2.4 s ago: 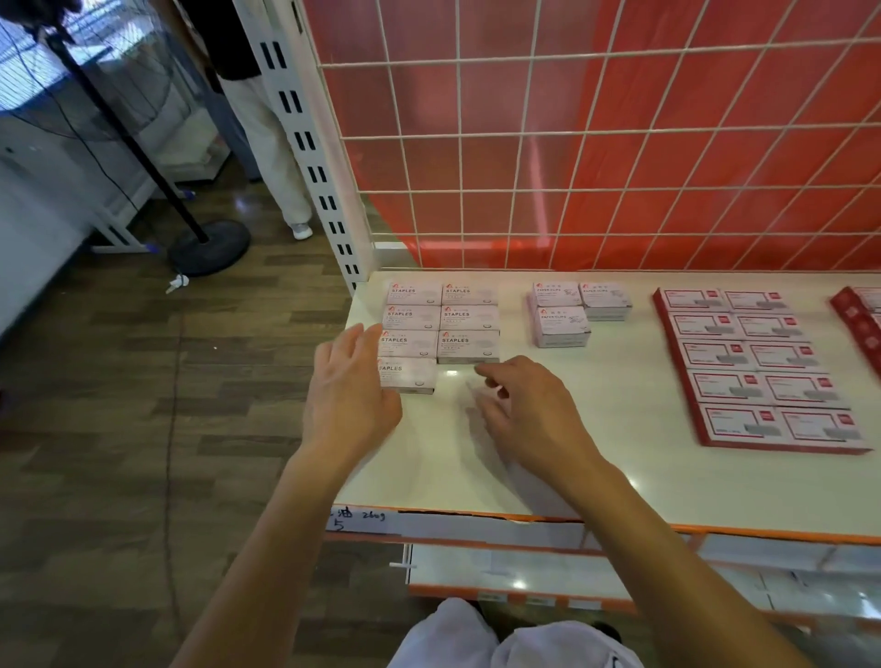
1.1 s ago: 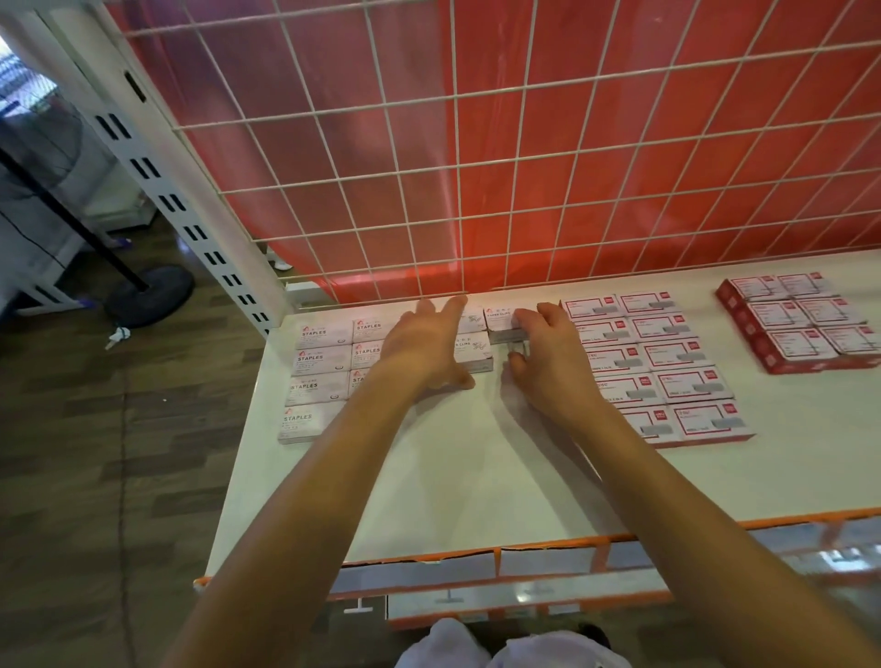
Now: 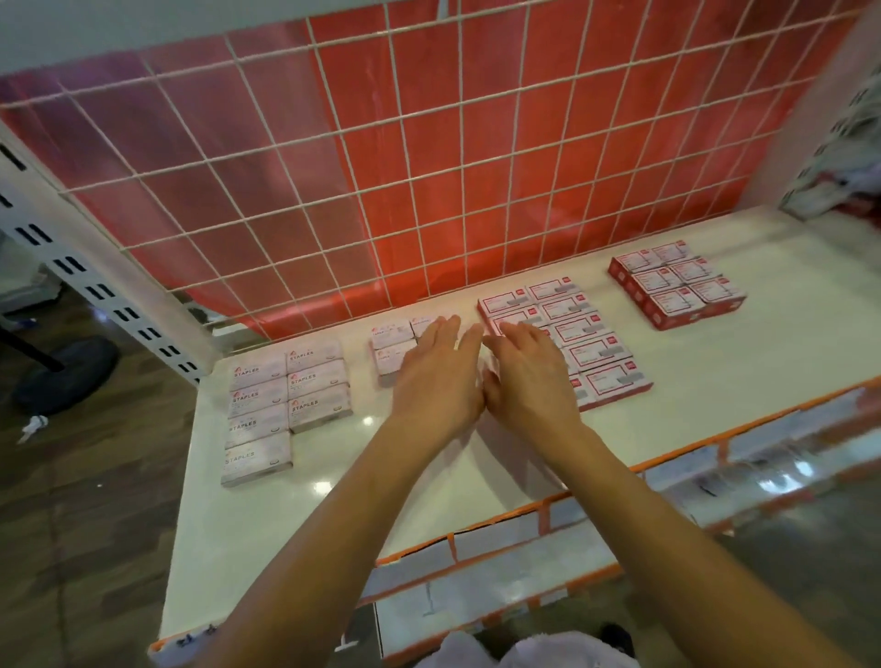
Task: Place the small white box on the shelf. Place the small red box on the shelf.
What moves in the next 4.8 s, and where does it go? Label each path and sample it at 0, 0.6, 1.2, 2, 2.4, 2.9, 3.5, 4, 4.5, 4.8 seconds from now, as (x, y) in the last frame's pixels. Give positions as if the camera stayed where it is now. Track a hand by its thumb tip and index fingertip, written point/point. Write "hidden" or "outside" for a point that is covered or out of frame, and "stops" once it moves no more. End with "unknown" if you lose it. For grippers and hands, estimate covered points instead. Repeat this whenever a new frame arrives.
flat red-and-white staple box: hidden hidden outside outside outside outside outside outside (803, 317) (708, 357)
flat red-and-white staple box: hidden hidden outside outside outside outside outside outside (821, 284) (751, 320)
left hand: (484, 374)/(479, 313) (713, 351)/(734, 300) outside outside outside outside outside outside (795, 340)/(804, 296) (710, 381)/(695, 338)
right hand: (482, 367)/(485, 330) (721, 371)/(720, 338) outside outside outside outside outside outside (838, 294)/(817, 265) (770, 329)/(744, 297)

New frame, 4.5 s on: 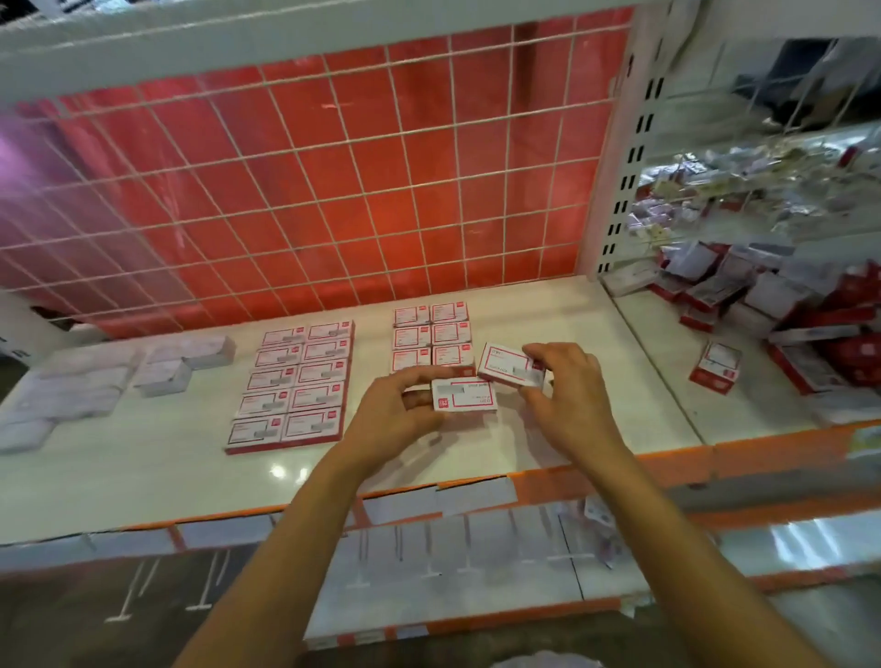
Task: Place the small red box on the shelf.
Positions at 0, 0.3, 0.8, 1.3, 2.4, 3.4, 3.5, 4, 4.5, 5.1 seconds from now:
flat red-and-white staple box: (464, 397) (369, 418) (272, 429) (275, 391) (272, 355) (275, 355) (276, 352) (291, 335) (299, 319) (303, 334)
flat red-and-white staple box: (512, 366) (427, 391) (338, 413) (327, 344) (322, 324) (321, 324) (312, 323) hidden hidden (315, 323)
left hand: (450, 418)/(458, 376) (353, 442)/(354, 400) (247, 460)/(248, 415) (252, 412)/(251, 372) (245, 370)/(241, 334) (245, 369)/(243, 332) (245, 365)/(244, 329) (250, 325)/(248, 304) (282, 330)/(278, 301) (266, 337)/(272, 334)
right hand: (528, 379)/(522, 347) (445, 403)/(435, 368) (348, 426)/(357, 388) (338, 351)/(339, 324) (336, 331)/(335, 306) (336, 332)/(334, 303) (320, 313)/(316, 287) (263, 329)/(257, 299) (288, 299)/(289, 293) (314, 316)/(324, 298)

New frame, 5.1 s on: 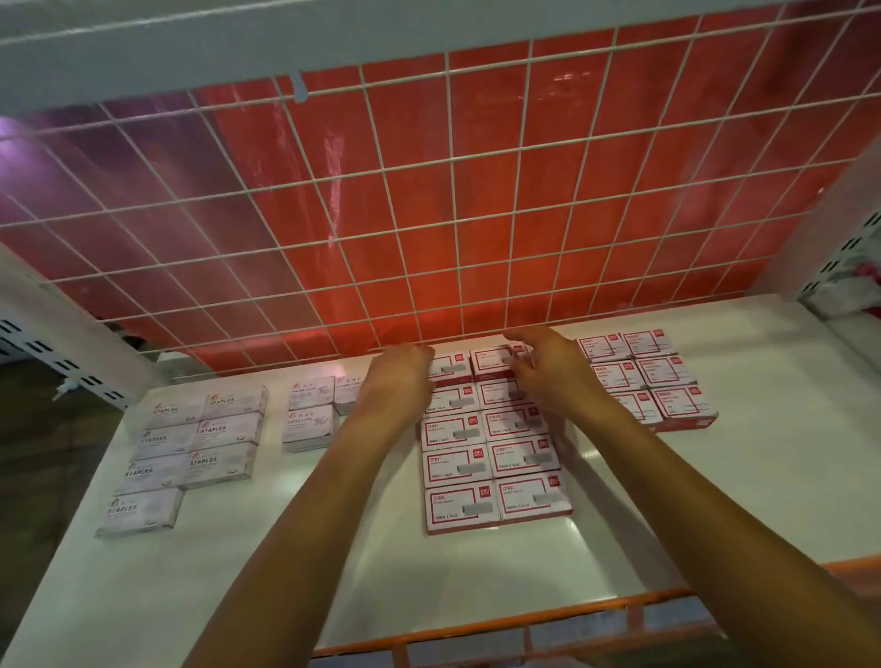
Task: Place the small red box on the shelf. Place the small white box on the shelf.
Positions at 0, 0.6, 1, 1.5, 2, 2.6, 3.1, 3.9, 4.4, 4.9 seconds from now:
flat red-and-white staple box: (449, 365) (451, 365) (447, 366) (430, 365) stops
small red box: hidden hidden hidden hidden outside outside outside outside (807, 373) (694, 380)
white staples box: hidden hidden hidden hidden outside outside outside outside (848, 363) (738, 370)
left hand: (434, 376)/(435, 371) (436, 375)/(442, 365) (438, 374)/(442, 357) (516, 382)/(496, 334) (656, 411)/(659, 350) outside outside outside (842, 384)/(817, 343) (730, 397)/(702, 350)
right hand: (502, 353)/(502, 328) (511, 362)/(510, 328) (520, 371)/(510, 340) (539, 384)/(533, 342) (669, 423)/(676, 377) outside outside outside outside (796, 398)/(781, 350)

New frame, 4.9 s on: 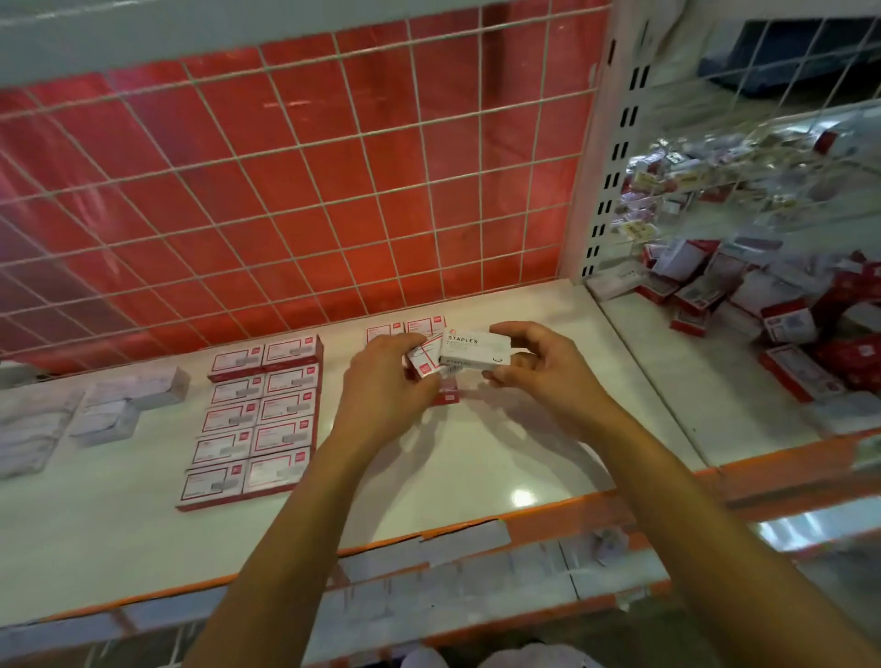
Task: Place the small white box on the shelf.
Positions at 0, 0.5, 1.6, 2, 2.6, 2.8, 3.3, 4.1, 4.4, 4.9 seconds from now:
small red box: (424, 359) (334, 378) (364, 422) (367, 447) (378, 447) (386, 448) (391, 448) (389, 427) stops
white staples box: (475, 348) (396, 352) (421, 352) (427, 351) (432, 353) (437, 353) (442, 353) (441, 351) (440, 353) (431, 357)
left hand: (442, 372)/(432, 332) (335, 397)/(329, 359) (354, 447)/(347, 425) (373, 455)/(363, 437) (387, 463)/(382, 404) (392, 456)/(399, 395) (386, 460)/(377, 422) (397, 436)/(373, 398) (394, 429)/(368, 386) (397, 421)/(367, 373)
right hand: (493, 370)/(490, 328) (402, 376)/(401, 334) (421, 372)/(423, 334) (428, 368)/(433, 331) (434, 372)/(438, 334) (438, 372)/(443, 333) (443, 372)/(448, 334) (442, 368)/(448, 331) (439, 371)/(447, 333) (432, 380)/(436, 340)

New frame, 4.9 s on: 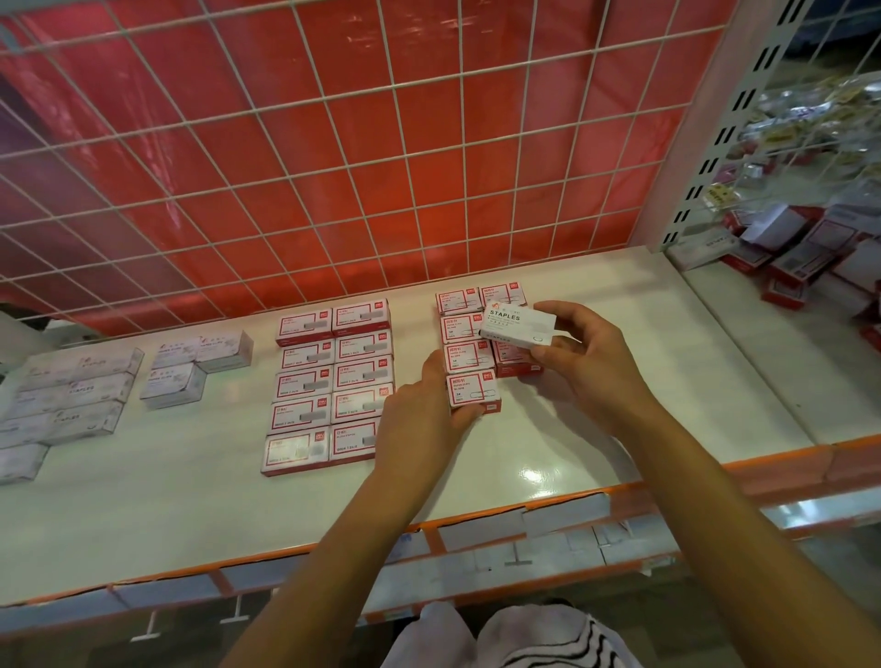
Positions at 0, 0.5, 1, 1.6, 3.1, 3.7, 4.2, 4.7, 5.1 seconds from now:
white staples box: (518, 325) (510, 332) (467, 354) (304, 383) (94, 458) (68, 452) (66, 452) (77, 451) (77, 451)
left hand: (489, 390)/(453, 340) (493, 392)/(449, 334) (449, 376)/(422, 334) (264, 388)/(273, 373) (5, 491)/outside (8, 473)/outside (10, 470)/outside (42, 467)/outside (199, 429)/(163, 366)
right hand: (529, 348)/(531, 306) (526, 359)/(524, 312) (493, 374)/(480, 331) (324, 402)/(306, 375) (100, 470)/(104, 432) (74, 458)/(81, 433) (76, 457)/(85, 440) (79, 453)/(94, 426) (212, 438)/(226, 393)

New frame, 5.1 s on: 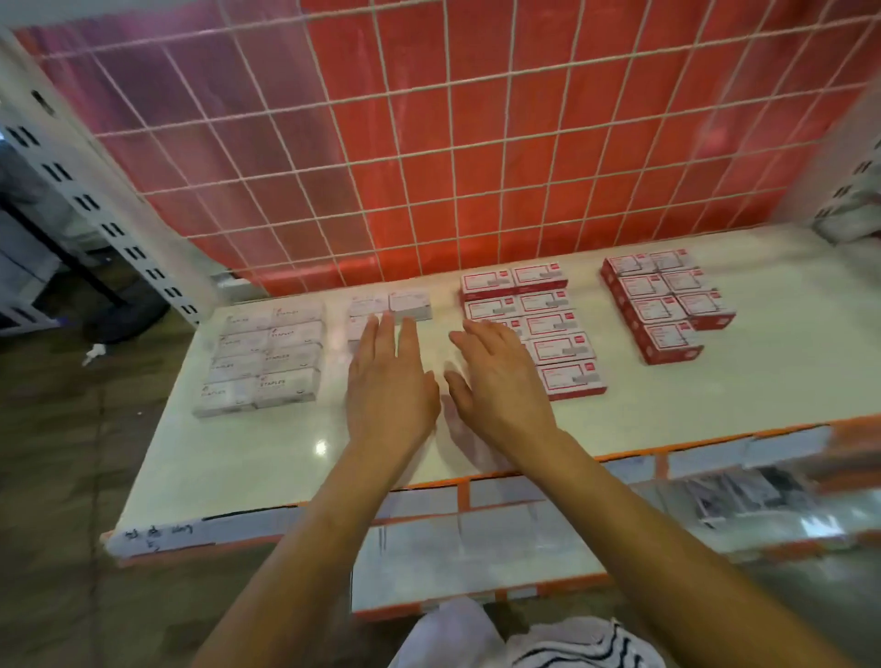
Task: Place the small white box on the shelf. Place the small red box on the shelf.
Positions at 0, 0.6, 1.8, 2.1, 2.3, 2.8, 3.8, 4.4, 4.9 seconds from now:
flat red-and-white staple box: hidden outside outside outside outside outside outside (757, 350) (746, 344)
small red box: hidden hidden outside outside outside outside (860, 344) (768, 347) (761, 353)
left hand: (429, 361)/(401, 302) (802, 381)/(790, 309) outside outside outside outside (802, 376)/(761, 338) (686, 365)/(658, 326) (686, 359)/(657, 322)
right hand: (448, 367)/(454, 329) (817, 400)/(834, 352) outside outside outside outside (856, 369)/(851, 320) (798, 303)/(760, 348) (778, 323)/(753, 330)

